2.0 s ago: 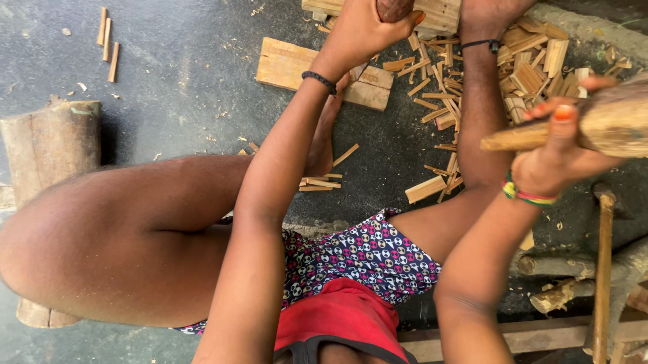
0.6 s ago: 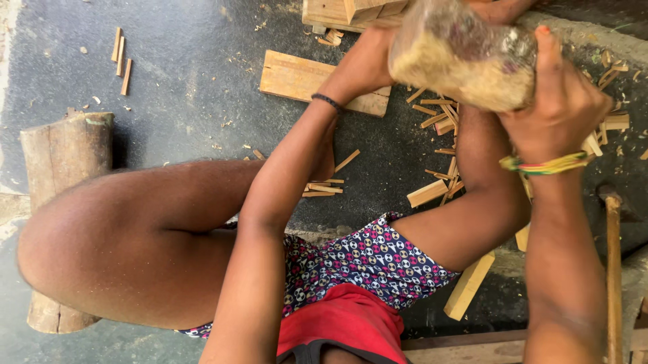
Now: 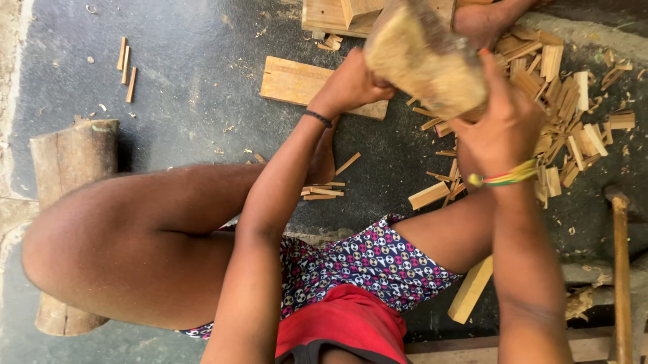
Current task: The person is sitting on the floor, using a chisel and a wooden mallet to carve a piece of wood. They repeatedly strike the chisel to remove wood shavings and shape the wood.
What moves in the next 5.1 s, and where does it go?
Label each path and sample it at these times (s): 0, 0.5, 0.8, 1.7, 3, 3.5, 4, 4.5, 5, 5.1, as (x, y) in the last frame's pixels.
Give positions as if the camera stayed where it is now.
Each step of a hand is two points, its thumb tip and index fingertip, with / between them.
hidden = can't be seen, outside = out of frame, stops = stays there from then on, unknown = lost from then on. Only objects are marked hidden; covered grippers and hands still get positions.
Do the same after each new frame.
wooden mallet: (430, 63) (566, 68) (565, 74) (554, 73) (439, 57) (423, 54) (496, 56) (426, 92) (429, 94) (425, 98)
chisel with round wooden handle: hidden (384, 65) (384, 56) (396, 76) (373, 59) (367, 64) (370, 75) (386, 69) (403, 65) (405, 66)
left hand: (397, 86)/(399, 70) (402, 87)/(397, 65) (405, 72)/(391, 53) (403, 89)/(404, 67) (387, 82)/(387, 47) (387, 84)/(385, 56) (388, 92)/(379, 72) (395, 87)/(391, 60) (403, 86)/(404, 56) (403, 87)/(403, 57)
right hand: (455, 111)/(496, 52) (507, 100)/(562, 72) (504, 100)/(558, 81) (496, 102)/(550, 81) (444, 106)/(489, 57) (453, 104)/(497, 48) (466, 97)/(505, 69) (410, 124)/(422, 117) (409, 124)/(418, 118) (406, 126)/(416, 119)

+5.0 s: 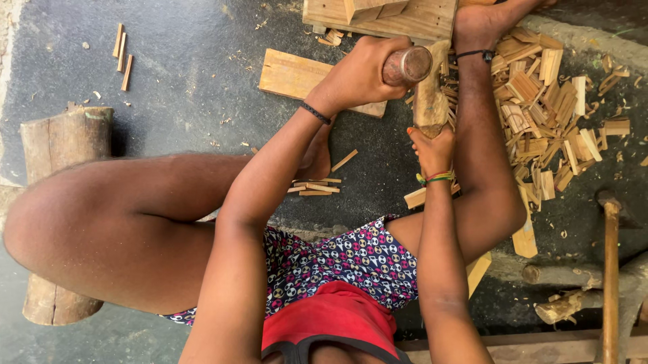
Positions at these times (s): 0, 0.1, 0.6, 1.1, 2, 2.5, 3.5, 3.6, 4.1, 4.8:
wooden mallet: (431, 99) (427, 103) (425, 114) (434, 97) (612, 87) (491, 50) outside (568, 60) (415, 85) (456, 104)
chisel with round wooden handle: (406, 67) (409, 69) (428, 78) (415, 56) (399, 44) (383, 34) (374, 46) (371, 50) (377, 63) (385, 81)
left hand: (406, 88)/(407, 58) (406, 89)/(407, 60) (420, 94)/(427, 69) (416, 78)/(414, 51) (407, 68)/(408, 37) (397, 59)/(396, 21) (393, 69)/(383, 43) (386, 71)/(376, 39) (376, 84)/(371, 55) (401, 101)/(391, 80)
right hand: (410, 128)/(420, 123) (407, 130)/(418, 124) (407, 133)/(418, 126) (414, 122)/(428, 118) (582, 68)/(611, 58) (486, 82)/(553, 30) (469, 79)/(532, 23) (463, 82)/(525, 27) (444, 98)/(489, 41) (419, 129)/(434, 119)

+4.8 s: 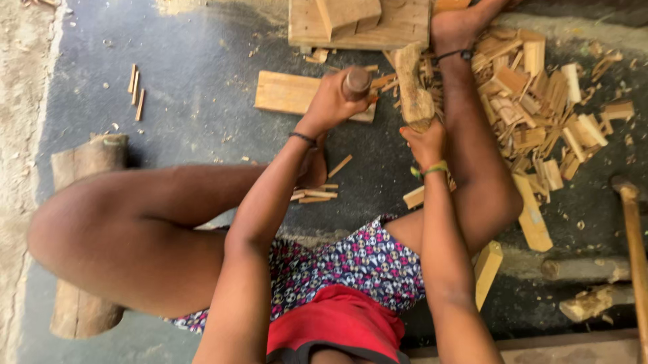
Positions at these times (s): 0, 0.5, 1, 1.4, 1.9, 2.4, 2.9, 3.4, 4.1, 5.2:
wooden mallet: (415, 93) (400, 112) (393, 121) (381, 116) stops
chisel with round wooden handle: (355, 84) (333, 63) (312, 45) (223, 43) (247, 43) (227, 39) (229, 46) (235, 46) (269, 56) (269, 53)
thin wood strip: hidden hidden (331, 98) (331, 98) (337, 114) (309, 213) (306, 230) stops
thin wood strip: hidden hidden (352, 75) (352, 75) (352, 75) (352, 75) (357, 85) (306, 162) hidden hidden
left hand: (373, 100)/(361, 82) (372, 74)/(355, 70) (347, 52)/(334, 58) (255, 32)/(250, 38) (274, 33)/(270, 42) (260, 26)/(253, 34) (260, 34)/(249, 36) (266, 37)/(253, 37) (299, 54)/(285, 55) (305, 55)/(290, 46)
right hand: (401, 127)/(415, 116) (401, 139)/(418, 129) (401, 124)/(418, 114) (345, 126)/(333, 94) (347, 129)/(339, 117) (312, 204)/(301, 171) (362, 92)/(359, 80) (320, 162)/(322, 141) (417, 139)/(418, 143) (498, 83)/(504, 77)

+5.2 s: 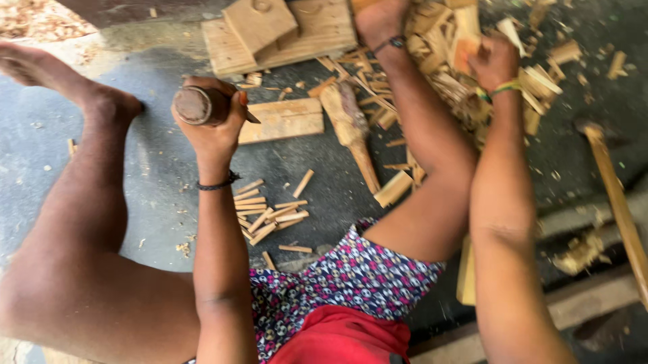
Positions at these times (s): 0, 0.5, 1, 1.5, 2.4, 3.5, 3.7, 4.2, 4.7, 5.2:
wooden mallet: (346, 119) (346, 119) (346, 119) (346, 119) (346, 119) (352, 125) (359, 117) (391, 111) (343, 144) (414, 68)
chisel with round wooden handle: (204, 105) (172, 161) (185, 173) (160, 149) (245, 112) (256, 75) (275, 82) (295, 68) (310, 74) (304, 94)
small flat wood block: (467, 56) (395, 201) (267, 219) (241, 162) hidden (253, 143) stops
left hand: (244, 96)/(223, 91) (223, 135)/(198, 137) (240, 152)/(213, 152) (211, 125)/(187, 125) (283, 106)/(263, 105) (283, 71)/(269, 75) (302, 97)/(294, 86) (317, 89)/(309, 65) (327, 97)/(319, 72) (322, 112)/(315, 84)
right hand: (465, 57)/(470, 50) (440, 101)/(439, 94) (349, 107)/(345, 96) (299, 118)/(294, 106) (352, 98)/(352, 94) (358, 142)/(383, 121) (364, 131)/(383, 115) (398, 132)/(441, 104) (377, 108)/(414, 51) (443, 88)/(489, 32)

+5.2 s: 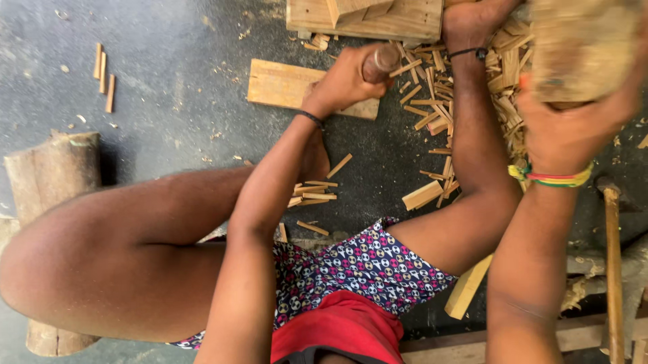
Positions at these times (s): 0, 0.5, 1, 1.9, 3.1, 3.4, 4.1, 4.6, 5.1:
wooden mallet: (579, 56) (576, 79) (569, 82) (569, 90) (577, 73) (428, 80) (554, 69) (551, 69) (550, 73)
chisel with round wooden handle: (380, 64) (384, 55) (414, 70) (378, 26) (389, 34) (388, 37) (387, 44) (408, 47) (398, 18)
left hand: (393, 87)/(395, 57) (396, 77)/(391, 49) (408, 102)/(421, 78) (398, 46)/(390, 35) (403, 62)/(403, 27) (391, 85)/(397, 56) (403, 64)/(398, 33) (411, 63)/(402, 34) (405, 50)/(398, 12)
right hand: (531, 95)/(615, 49) (516, 109)/(613, 80) (514, 108)/(599, 77) (500, 99)/(594, 78) (511, 71)/(607, 7) (460, 94)/(507, 23) (509, 101)/(589, 53) (504, 101)/(572, 62) (502, 99)/(563, 66)

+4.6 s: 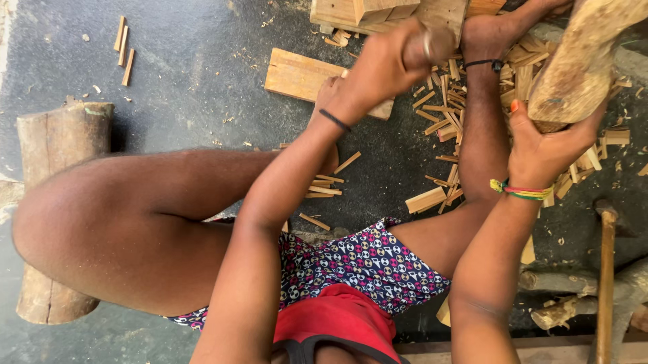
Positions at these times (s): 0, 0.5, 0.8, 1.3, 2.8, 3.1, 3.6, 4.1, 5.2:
wooden mallet: (572, 73) (570, 77) (588, 75) (589, 127) (452, 116) (426, 122) (435, 119) (435, 119) (420, 105)
chisel with round wooden handle: (427, 49) (420, 20) (394, 16) (414, 35) (402, 56) (355, 44) (386, 46) (383, 43) (396, 36)
left hand: (428, 65)/(423, 36) (423, 52)/(421, 14) (410, 39)/(400, 22) (422, 63)/(423, 32) (417, 77)/(409, 52) (398, 57)/(383, 45) (423, 65)/(407, 50) (414, 58)/(400, 47) (413, 62)/(408, 40)
right hand: (515, 109)/(585, 76) (513, 108)/(575, 80) (527, 109)/(600, 75) (622, 94)/(618, 97) (435, 149)/(461, 126) (422, 151)/(445, 129) (355, 86)/(363, 85) (351, 87)/(350, 81) (419, 110)/(437, 113)

